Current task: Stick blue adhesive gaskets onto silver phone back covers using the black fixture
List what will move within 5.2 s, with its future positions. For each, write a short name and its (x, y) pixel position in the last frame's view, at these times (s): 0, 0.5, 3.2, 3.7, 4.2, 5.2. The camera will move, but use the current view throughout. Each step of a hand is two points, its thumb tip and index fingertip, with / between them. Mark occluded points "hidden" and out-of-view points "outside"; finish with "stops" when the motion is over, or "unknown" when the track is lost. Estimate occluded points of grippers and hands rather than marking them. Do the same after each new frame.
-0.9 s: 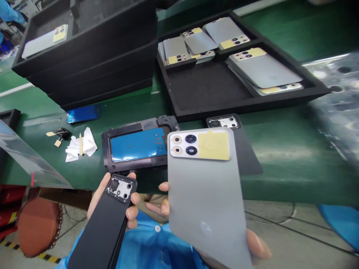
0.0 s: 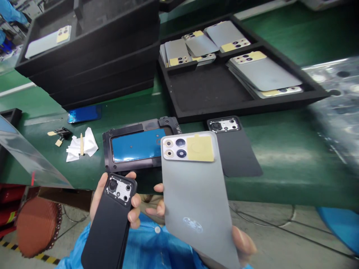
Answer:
stack of phone back covers, black side showing: (109, 224) (124, 222) (107, 224) (105, 224) (106, 223) (122, 227)
stack of silver phone back covers: (197, 198) (148, 216) hidden hidden (182, 212) (174, 215)
left hand: (107, 174)/(131, 176) (95, 193)/(113, 169) (115, 172)/(136, 177) (115, 173)/(134, 180) (113, 172)/(133, 178) (84, 206)/(113, 172)
right hand: (244, 234)/(165, 187) (151, 266)/(147, 204) unknown

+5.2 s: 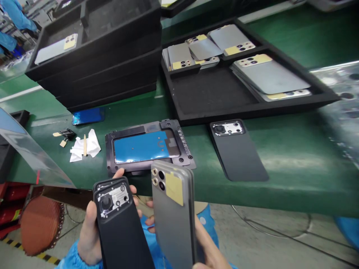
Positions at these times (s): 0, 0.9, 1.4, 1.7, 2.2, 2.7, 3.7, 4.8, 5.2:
stack of phone back covers, black side showing: (122, 226) (124, 224) (121, 218) (120, 215) (114, 224) (109, 225) (111, 225) (117, 224) (126, 224)
stack of silver phone back covers: (174, 217) (144, 215) (137, 218) (136, 218) (180, 220) (174, 218) (165, 215) stops
left hand: (86, 204)/(115, 172) (104, 193)/(106, 173) (124, 206)/(111, 172) (128, 211)/(114, 171) (104, 176)/(125, 170) (113, 176)/(131, 174) (115, 174)/(134, 176) (111, 175)/(137, 176) (108, 188)/(131, 175)
right hand: (200, 268)/(159, 206) (156, 262)/(139, 207) (139, 265)/(135, 209) (134, 267)/(132, 208) outside/(159, 212) outside/(159, 209) outside/(154, 203) stops

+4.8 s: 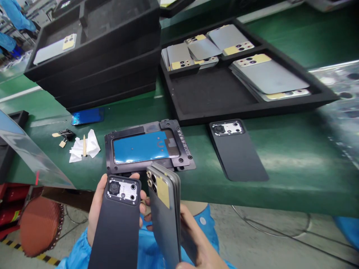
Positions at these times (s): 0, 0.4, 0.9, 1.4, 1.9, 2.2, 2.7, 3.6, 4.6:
stack of phone back covers, black side showing: (117, 226) (126, 225) (128, 223) (127, 221) (120, 215) (120, 224) (108, 225) (114, 226) (115, 226)
stack of silver phone back covers: (165, 218) (165, 218) (149, 207) (146, 209) (137, 217) (169, 221) (169, 216) stops
left hand: (111, 176)/(136, 176) (107, 189)/(131, 176) (119, 204)/(123, 173) (119, 201)/(122, 172) (112, 205)/(121, 173) (98, 173)/(122, 170) (114, 173)/(127, 175) (118, 172)/(134, 176) (118, 174)/(136, 179)
right hand: outside/(154, 202) outside/(154, 203) (148, 248)/(146, 200) (146, 252)/(143, 204) (139, 259)/(137, 207) outside/(154, 213) outside/(158, 204) (184, 268)/(157, 201) (186, 267)/(158, 199)

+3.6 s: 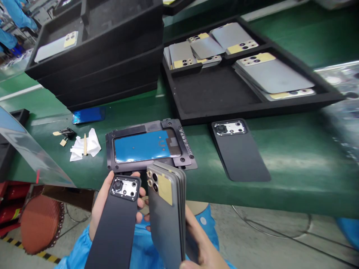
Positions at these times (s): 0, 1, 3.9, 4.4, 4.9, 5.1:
stack of phone back covers, black side showing: (115, 224) (115, 225) (137, 227) (112, 223) (121, 224) (128, 223)
stack of silver phone back covers: (167, 217) (168, 217) hidden hidden (184, 215) (164, 214)
left hand: (119, 171)/(135, 175) (119, 173)/(137, 178) (121, 183)/(148, 184) (119, 172)/(133, 177) (108, 173)/(132, 174) (100, 182)/(125, 172)

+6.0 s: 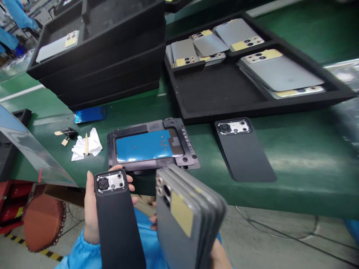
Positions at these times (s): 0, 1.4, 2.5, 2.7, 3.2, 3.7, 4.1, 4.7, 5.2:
stack of phone back covers, black side showing: (119, 221) (108, 220) (103, 220) (102, 221) (121, 222) (119, 225) (104, 226) (125, 222) (117, 209)
stack of silver phone back covers: (186, 220) (191, 211) (187, 209) (187, 209) (183, 210) (177, 213) (177, 213) (166, 213) (135, 217)
left hand: (96, 171)/(120, 170) (111, 169)/(124, 173) (111, 173)/(123, 183) (112, 173)/(123, 183) (99, 185)/(127, 177) (115, 177)/(139, 184) (116, 176)/(131, 185) (101, 194)/(120, 177) (115, 216)/(120, 180)
right hand: outside/(161, 212) (208, 265)/(176, 205) (203, 258)/(174, 205) (203, 261)/(172, 205) (201, 258)/(171, 201) outside/(166, 203) (195, 264)/(166, 202) (163, 259)/(156, 201) (140, 255)/(136, 206)

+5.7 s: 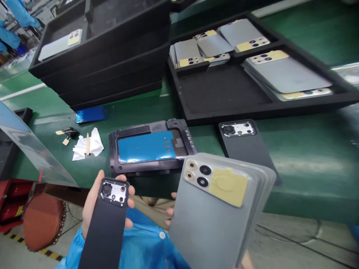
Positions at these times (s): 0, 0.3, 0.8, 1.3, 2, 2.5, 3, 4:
stack of phone back covers, black side showing: (105, 226) (103, 226) (104, 227) (106, 225) (110, 226) (104, 226) (110, 226) (131, 227)
stack of silver phone back covers: (178, 214) (215, 211) (201, 208) (194, 201) (185, 192) stops
left hand: (108, 172)/(122, 178) (114, 175)/(125, 180) (115, 175)/(126, 178) (116, 174)/(126, 177) (119, 175)/(129, 178) (118, 177)/(127, 177) (119, 175)/(130, 176) (108, 174)/(129, 178)

